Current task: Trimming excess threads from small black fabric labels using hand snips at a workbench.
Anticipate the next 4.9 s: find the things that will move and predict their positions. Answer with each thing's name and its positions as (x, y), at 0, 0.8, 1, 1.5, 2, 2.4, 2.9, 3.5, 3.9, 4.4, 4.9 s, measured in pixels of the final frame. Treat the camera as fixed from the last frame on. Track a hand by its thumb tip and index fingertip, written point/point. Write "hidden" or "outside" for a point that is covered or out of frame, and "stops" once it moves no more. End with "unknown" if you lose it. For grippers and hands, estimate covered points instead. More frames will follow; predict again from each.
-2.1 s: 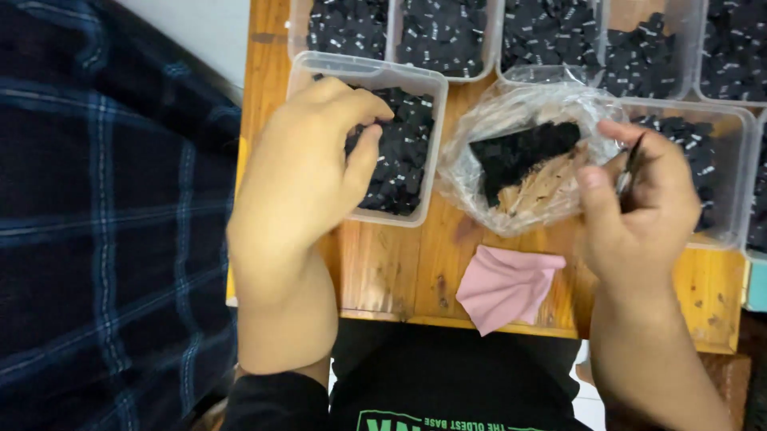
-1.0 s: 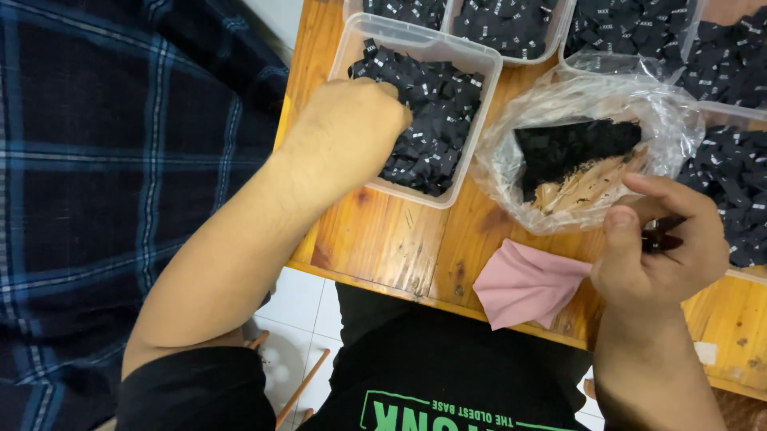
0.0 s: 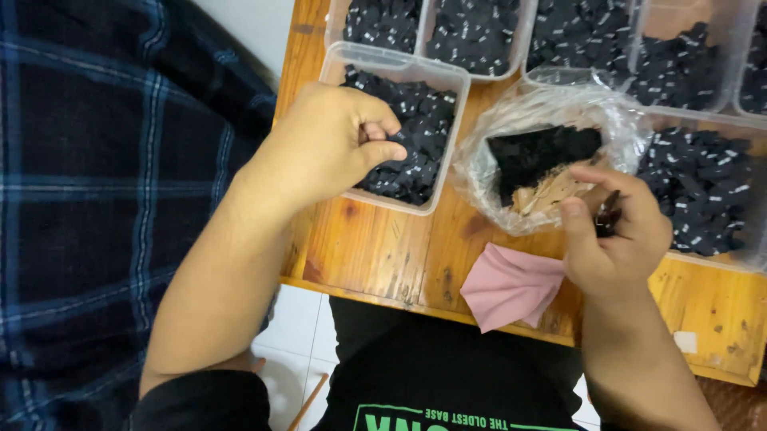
black metal thread snips: (608, 213) (601, 219) (601, 220) (626, 202) (617, 210) (630, 204) (623, 211) (617, 213) (618, 211) (573, 202) (563, 207)
small black fabric label: hidden hidden (406, 135) (570, 189) (557, 195) (559, 194) (560, 198) (560, 200) (554, 184) (546, 177) (543, 186)
left hand: (402, 153)/(391, 144) (399, 140)/(417, 136) (397, 136)/(413, 130) (562, 189)/(570, 187) (567, 198)/(572, 182) (558, 194)/(563, 182) (558, 194)/(559, 190) (559, 198)/(560, 192) (554, 192)/(553, 174) (542, 180)/(545, 176) (545, 191)/(547, 184)
right hand: (577, 193)/(581, 173) (568, 197)/(570, 179) (567, 197)/(570, 179) (583, 200)/(574, 185) (570, 198)/(571, 198) (581, 198)/(573, 196) (573, 202)/(573, 201) (571, 203)/(571, 202) (574, 201)/(573, 200) (580, 211)/(548, 215) (569, 216)/(542, 219)

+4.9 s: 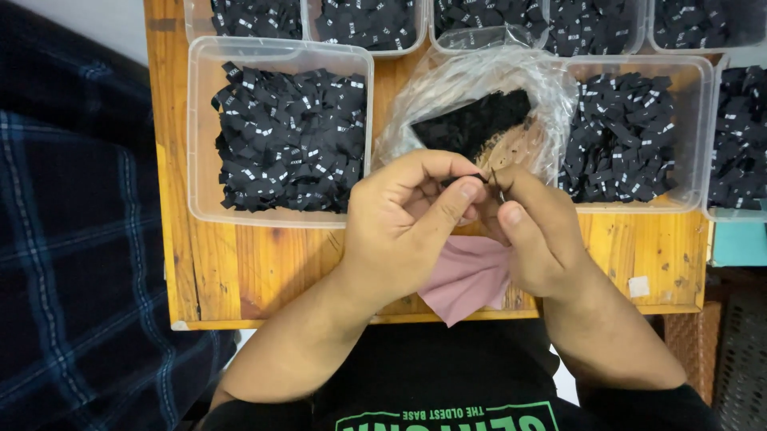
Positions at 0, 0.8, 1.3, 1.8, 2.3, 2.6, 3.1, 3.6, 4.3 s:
left hand: (475, 185)/(476, 175) (480, 189)/(482, 180) (480, 191)/(483, 186) stops
right hand: (507, 205)/(481, 208) (499, 208)/(490, 221) (499, 207)/(489, 220) (495, 210)/(491, 223) (493, 212)/(487, 220) (492, 211)/(485, 218) (495, 203)/(489, 222) (496, 206)/(489, 222) (493, 207)/(483, 217)

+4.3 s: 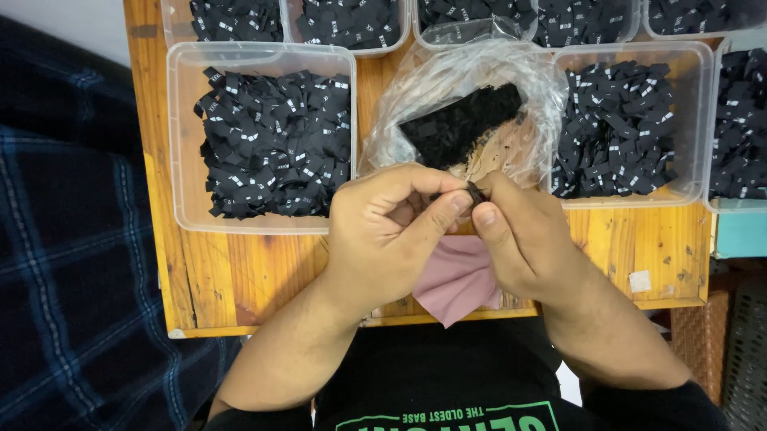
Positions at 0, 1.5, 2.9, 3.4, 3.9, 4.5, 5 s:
black metal thread snips: (477, 195) (535, 189) (494, 186) (477, 188) (478, 190) (479, 192) (498, 175)
small black fabric label: (464, 189) (476, 186) (453, 179) (449, 187) (444, 189) (446, 189) (442, 179)
left hand: (466, 194)/(465, 191) (467, 192)/(463, 179) (447, 180)/(448, 174) (449, 190)/(451, 177) (456, 194)/(455, 182) (457, 195)/(458, 183) (452, 187)/(442, 176)
right hand: (481, 210)/(473, 219) (487, 192)/(492, 185) (499, 199)/(472, 200) (479, 204)/(470, 196) (477, 207)/(470, 200) (479, 204)/(472, 202) (500, 189)/(486, 205)

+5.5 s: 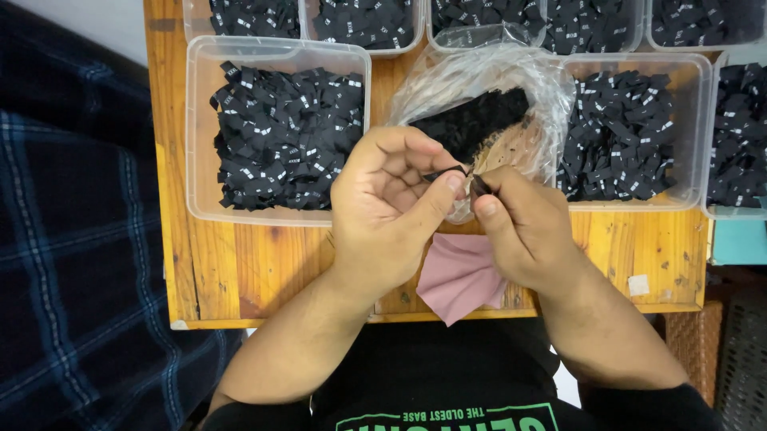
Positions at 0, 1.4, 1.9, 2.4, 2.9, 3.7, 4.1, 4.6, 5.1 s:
right hand: (483, 200)/(477, 204) (484, 203)/(476, 206) (485, 203)/(474, 208) (486, 204)/(475, 207) (486, 204)/(475, 209) (496, 195)/(490, 220) (482, 202)/(476, 215) stops

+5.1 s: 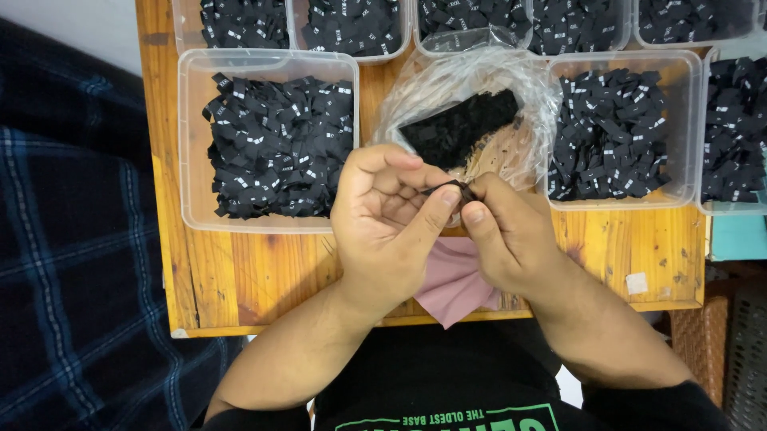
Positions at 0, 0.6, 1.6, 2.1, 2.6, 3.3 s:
black metal thread snips: (467, 195) (465, 195) (467, 194) (469, 194) (468, 195) (506, 182)
small black fabric label: (446, 183) (446, 183) (445, 183) (449, 189) (449, 190) (466, 182)
left hand: (453, 193)/(417, 166) (452, 192)/(416, 168) (451, 191)/(413, 166) (456, 196)/(418, 169) (457, 197)/(419, 170) (459, 191)/(460, 177)
right hand: (471, 209)/(468, 220) (469, 210)/(467, 221) (475, 209)/(467, 223) (473, 209)/(467, 219) (473, 208)/(468, 220) (494, 196)/(482, 199)

